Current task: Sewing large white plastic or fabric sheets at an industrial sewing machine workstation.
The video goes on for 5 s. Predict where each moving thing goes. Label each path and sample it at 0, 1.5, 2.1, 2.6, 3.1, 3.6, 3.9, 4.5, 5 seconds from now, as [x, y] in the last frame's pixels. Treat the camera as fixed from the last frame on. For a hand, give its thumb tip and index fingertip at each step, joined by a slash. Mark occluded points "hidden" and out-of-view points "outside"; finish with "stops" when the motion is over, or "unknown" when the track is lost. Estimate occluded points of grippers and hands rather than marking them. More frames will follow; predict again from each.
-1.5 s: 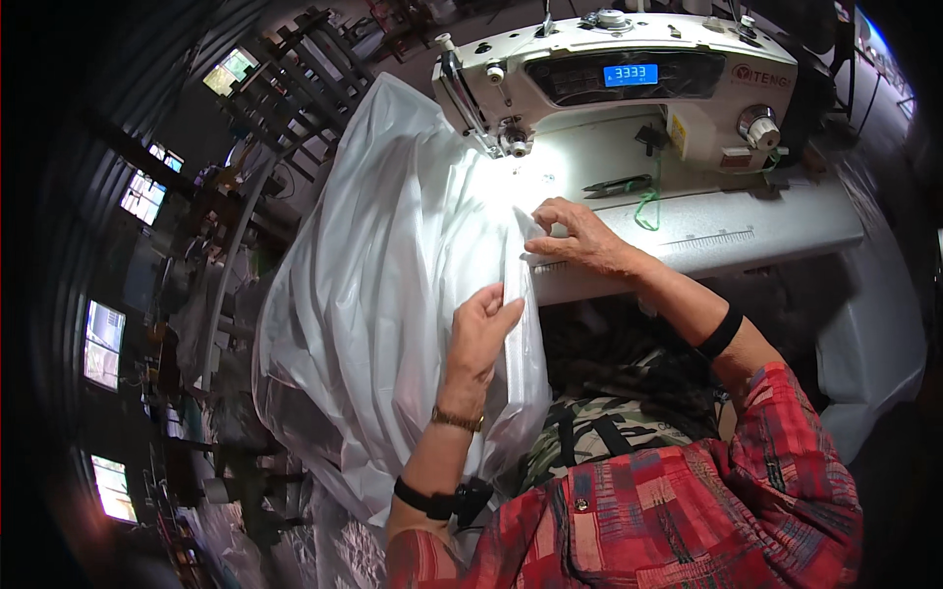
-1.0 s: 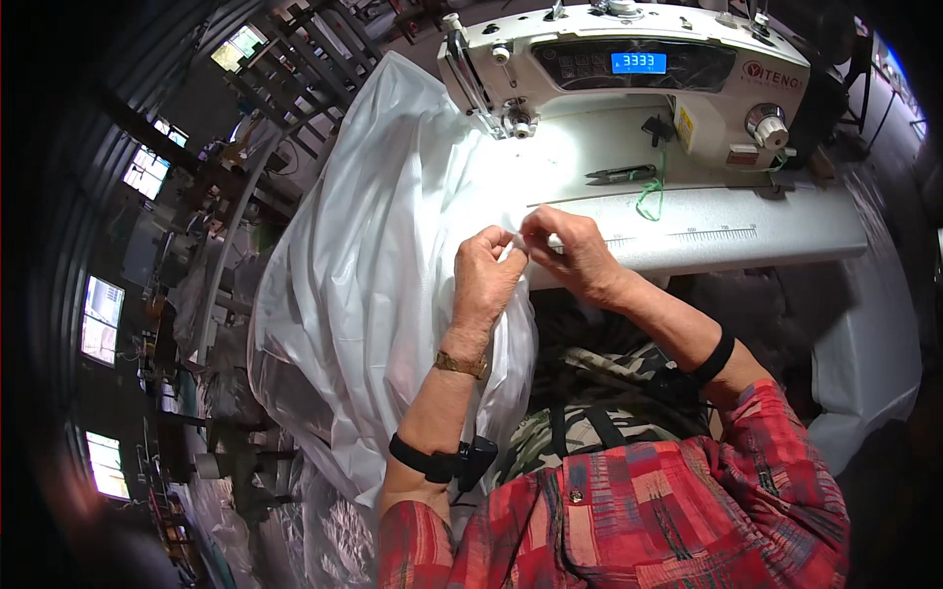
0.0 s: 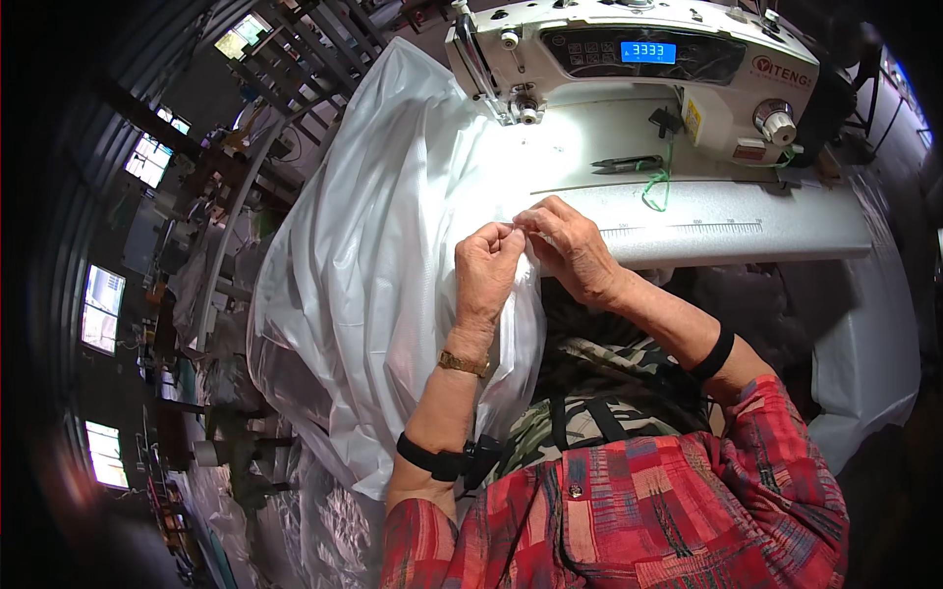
large white plastic sheet: [387, 277] [376, 279] [381, 288] [385, 295] [390, 294] [388, 291] [381, 290] [386, 272] [398, 235]
left hand: [522, 229]/[521, 243] [509, 279]/[509, 273] [505, 286]/[505, 270] [510, 279]/[507, 280] [521, 286]/[519, 295] [525, 289]/[523, 291] [529, 287]/[526, 272] [523, 285]/[525, 269] [525, 276]/[524, 264]
right hand: [535, 242]/[526, 226] [526, 244]/[519, 235] [529, 248]/[518, 244] [537, 249]/[529, 245] [537, 250]/[529, 246] [544, 258]/[529, 248] [536, 248]/[528, 239] [519, 213]/[525, 204] [520, 226]/[535, 199]

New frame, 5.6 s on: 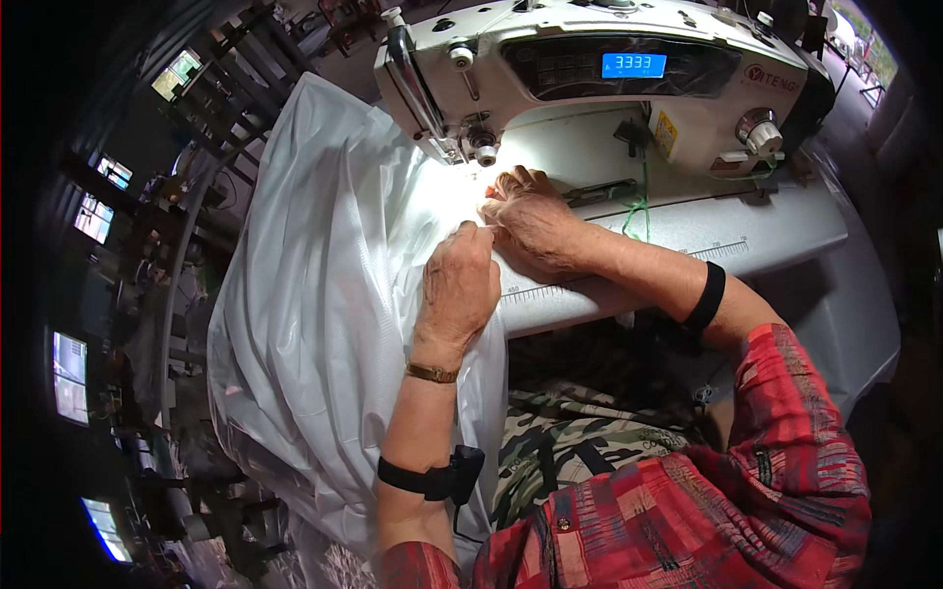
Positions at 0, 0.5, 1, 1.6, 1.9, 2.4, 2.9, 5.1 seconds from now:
large white plastic sheet: [342, 309] [355, 312] [348, 296] [333, 302] [333, 305] [341, 309] [328, 310] [350, 402]
left hand: [486, 257]/[488, 242] [493, 311]/[491, 284] [469, 266]/[467, 258] [472, 238]/[471, 234] [471, 239]/[472, 231] [482, 261]/[485, 242] [469, 228]/[468, 224] [390, 514]/[371, 524]
right hand: [491, 235]/[497, 215] [491, 231]/[495, 228] [491, 242]/[489, 229] [490, 195]/[493, 172] [485, 165]/[486, 150] [484, 162]/[488, 147] [489, 174]/[500, 152] [353, 265]/[342, 208]

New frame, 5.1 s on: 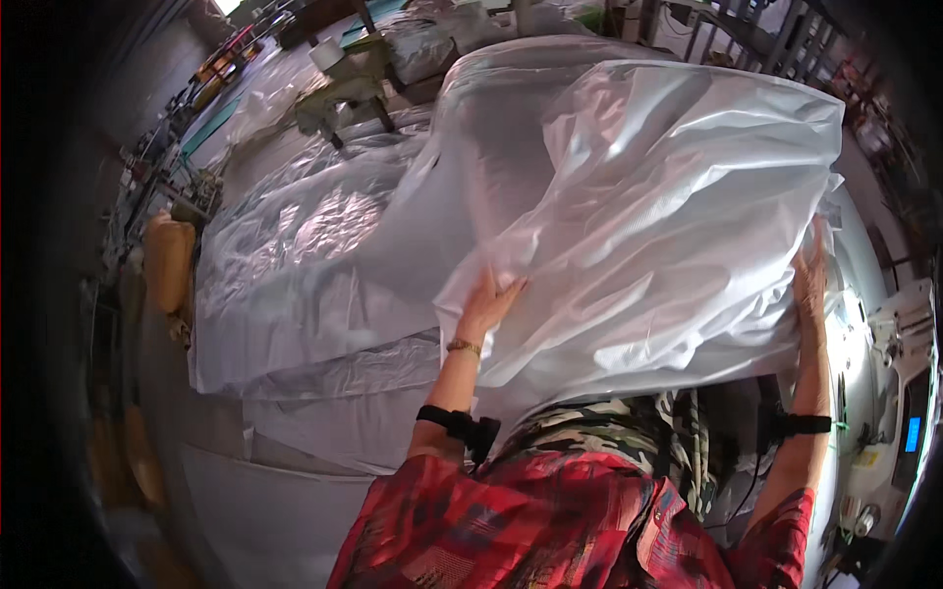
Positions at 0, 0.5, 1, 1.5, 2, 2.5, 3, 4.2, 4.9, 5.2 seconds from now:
large white plastic sheet: [663, 236] [639, 253] [338, 375] [278, 498] [283, 470] hidden hidden hidden hidden hidden
left hand: [519, 285]/[489, 260] [547, 313]/[525, 294] [318, 376]/[305, 374] [262, 417]/[258, 424] [377, 364]/[369, 367] [397, 356]/[392, 360] [538, 246]/[536, 230] [531, 243]/[534, 229] [530, 233]/[527, 215] [519, 240]/[526, 216]
right hand: [789, 236]/[813, 213] [620, 384]/[614, 344] [758, 276]/[767, 247] [755, 278]/[776, 244] [752, 282]/[773, 249] [751, 284]/[770, 254] [755, 291]/[777, 258] [761, 292]/[783, 259] stops

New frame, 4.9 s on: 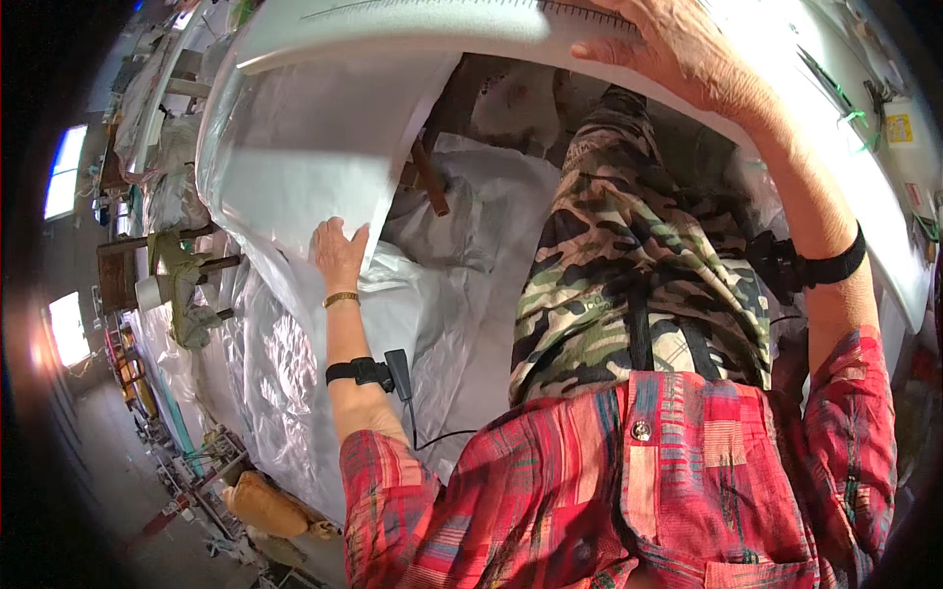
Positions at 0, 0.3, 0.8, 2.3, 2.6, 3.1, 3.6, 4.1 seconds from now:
large white plastic sheet: [302, 206] [302, 206] [306, 218] [301, 210] [300, 209] [298, 208] [299, 218] [302, 228]
left hand: [361, 231]/[341, 224] [361, 246]/[342, 227] [350, 284]/[332, 271] [325, 223]/[321, 220] [319, 212]/[319, 214] [317, 211]/[315, 210] [334, 231]/[331, 229] [345, 295]/[334, 289]

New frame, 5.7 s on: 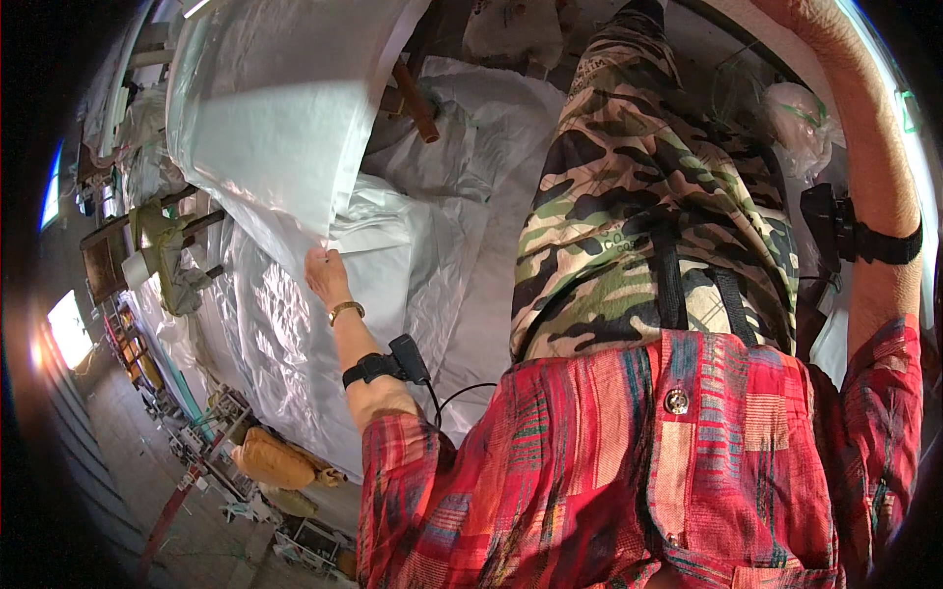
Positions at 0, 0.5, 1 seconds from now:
left hand: [328, 251]/[325, 255] [267, 251]/[270, 253] [361, 224]/[357, 230]

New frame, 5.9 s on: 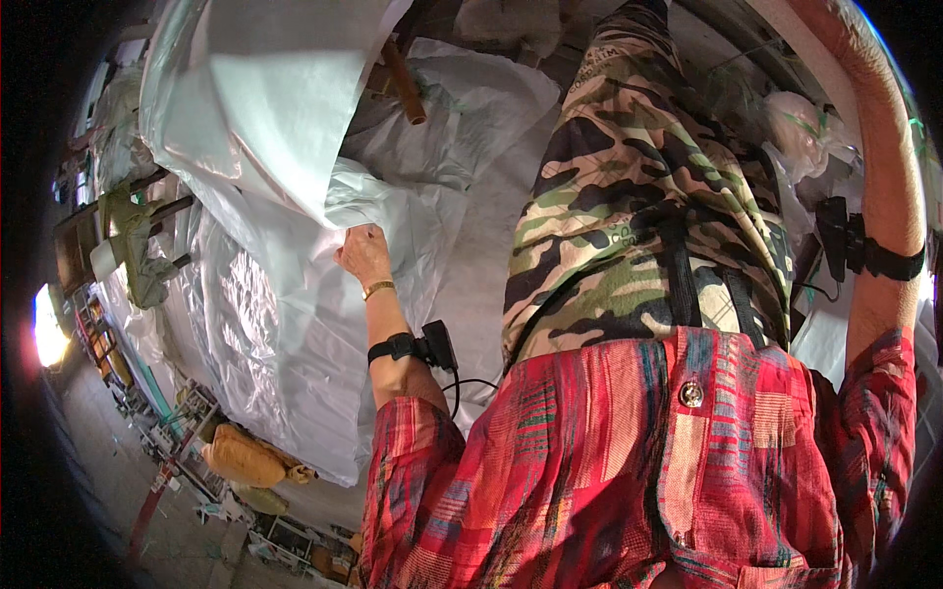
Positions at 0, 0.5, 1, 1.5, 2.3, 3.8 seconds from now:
large white plastic sheet: [280, 184] [279, 180] [267, 200] [263, 197] [270, 173] [308, 142]
left hand: [371, 229]/[372, 233] [361, 234]/[361, 233] [262, 281]/[260, 281] [257, 275]/[260, 277] [221, 308]/[225, 311] [273, 219]/[249, 204]

